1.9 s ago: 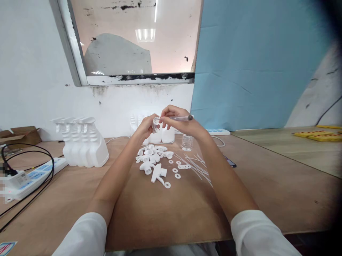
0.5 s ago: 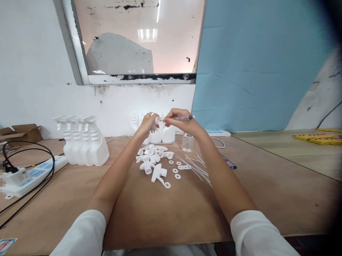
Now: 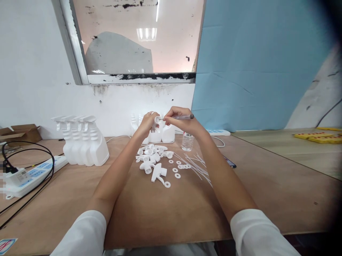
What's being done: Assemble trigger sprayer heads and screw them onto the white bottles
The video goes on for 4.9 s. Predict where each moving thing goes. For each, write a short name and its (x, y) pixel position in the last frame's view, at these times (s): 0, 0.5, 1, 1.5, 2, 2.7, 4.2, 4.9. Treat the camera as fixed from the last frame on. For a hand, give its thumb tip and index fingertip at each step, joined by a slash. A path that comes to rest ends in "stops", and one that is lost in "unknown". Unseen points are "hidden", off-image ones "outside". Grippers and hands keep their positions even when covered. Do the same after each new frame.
right hand: (165, 120)/(167, 122) (164, 121)/(167, 123) (163, 122)/(165, 123) (163, 121)/(167, 123) (162, 121)/(158, 118) (162, 117)/(157, 115) (163, 120)/(161, 123) (162, 118)/(161, 121)

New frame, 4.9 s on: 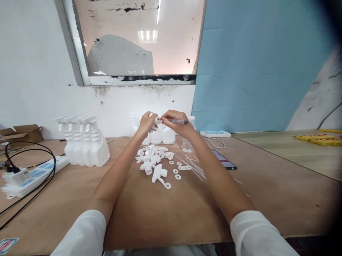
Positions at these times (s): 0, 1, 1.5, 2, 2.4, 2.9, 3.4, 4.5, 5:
clear pen with dark end: (177, 122) (176, 122) (169, 126) (177, 162) (174, 185) (176, 174) (172, 180) (177, 177) (172, 188)
white trigger sprayer head: (157, 122) (152, 121) (154, 122) (151, 166) (153, 172) stops
left hand: (157, 115)/(155, 116) (156, 115)/(154, 116) (153, 116)/(152, 116) (157, 154)/(156, 162) (155, 158)/(153, 163) (154, 159)/(152, 163) (154, 159)/(151, 163) (157, 161)/(154, 166) (156, 161)/(155, 166)
right hand: (162, 119)/(161, 123) (161, 120)/(159, 122) (159, 123)/(160, 127) (160, 162)/(161, 164) (162, 173)/(163, 177) (159, 171)/(164, 175) (157, 173)/(162, 178) (158, 173)/(163, 178) (158, 178)/(155, 176)

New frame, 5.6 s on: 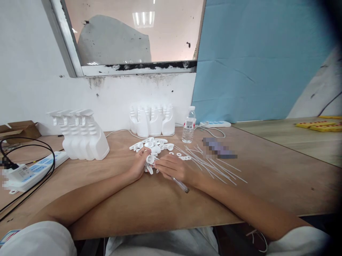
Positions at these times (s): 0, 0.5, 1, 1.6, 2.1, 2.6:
clear pen with dark end: (179, 183) (190, 158) (187, 161) (186, 162) (187, 154) (178, 163)
white trigger sprayer head: (150, 161) (147, 156) (146, 174) (146, 174) (146, 174) hidden
white plastic bottle: (99, 143) (99, 143) (99, 143) (99, 143) (99, 185) (126, 216)
white trigger sprayer head: (87, 114) (87, 114) (87, 114) (87, 114) (122, 117) (165, 169)
left hand: (152, 149)/(150, 153) (152, 154)/(151, 152) (129, 121)/(128, 117) (88, 110)/(83, 114) (120, 105)/(124, 119) (168, 151)/(162, 161)
right hand: (161, 170)/(154, 168) (180, 146)/(174, 144) (177, 150)/(172, 149) (176, 151)/(171, 151) (173, 147)/(169, 148) (167, 167)/(166, 168)

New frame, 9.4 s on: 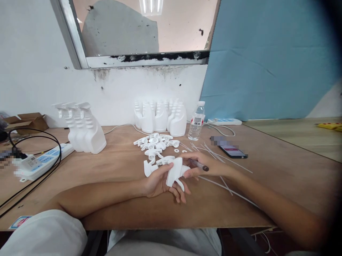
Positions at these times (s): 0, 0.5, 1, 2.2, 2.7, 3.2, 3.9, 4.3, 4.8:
clear pen with dark end: (198, 165) (198, 164) (201, 172) (212, 155) (220, 179) (220, 180) (209, 163) (208, 163) (206, 176)
white trigger sprayer head: (176, 173) (175, 167) (173, 172) (167, 172) (171, 178) (174, 181) (171, 177) (170, 176) (167, 171)
thin white dip tube: hidden hidden hidden (210, 146) (206, 177) (206, 178) hidden hidden hidden
left hand: (171, 161)/(189, 185) (170, 159)/(187, 170) (177, 161)/(181, 179) (171, 159)/(171, 172) (177, 164)/(174, 175) (181, 166)/(177, 175) (177, 163)/(176, 173) (176, 163)/(175, 173) (171, 160)/(174, 176)
right hand: (183, 176)/(178, 168) (180, 166)/(186, 169) (178, 174)/(196, 172) (200, 140)/(192, 146) (192, 173)/(188, 179) (191, 173)/(195, 185) (188, 165)/(187, 173) (187, 164)/(185, 171) (186, 167)/(181, 175)

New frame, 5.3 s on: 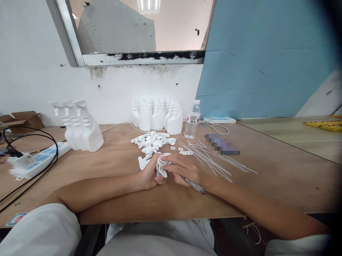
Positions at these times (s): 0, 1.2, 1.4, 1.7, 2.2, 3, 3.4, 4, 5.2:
clear pen with dark end: (191, 183) (202, 147) (200, 146) (194, 144) (196, 140) (197, 135) (178, 137) (165, 141) (173, 120)
white trigger sprayer head: (143, 163) (143, 163) (143, 163) (143, 163) (143, 163) (143, 163) (143, 163) (136, 173) (128, 181)
white trigger sprayer head: (161, 166) (177, 181) (171, 161) (157, 146) (156, 147) hidden hidden hidden hidden
white bottle with trigger sprayer: (92, 130) (92, 130) (92, 130) (92, 130) (92, 130) (92, 130) (92, 130) (92, 130) (97, 125)
pile of white sprayer heads: (153, 142) (153, 142) (153, 142) (153, 142) (153, 142) (153, 142) (156, 145) (150, 155) (147, 159)
left hand: (165, 155)/(163, 167) (176, 187)/(177, 176) (169, 165)/(172, 156) (156, 150)/(157, 144) (145, 144)/(151, 139) (145, 136)/(145, 136) (159, 136)/(158, 132) (152, 144)/(151, 142) (102, 96)/(101, 90)
right hand: (174, 169)/(163, 170) (190, 140)/(183, 143) (187, 141)/(182, 144) (183, 141)/(181, 142) (186, 136)/(183, 142) (190, 131)/(189, 139) (172, 136)/(169, 134) (160, 142)/(157, 144) (160, 121)/(159, 128)

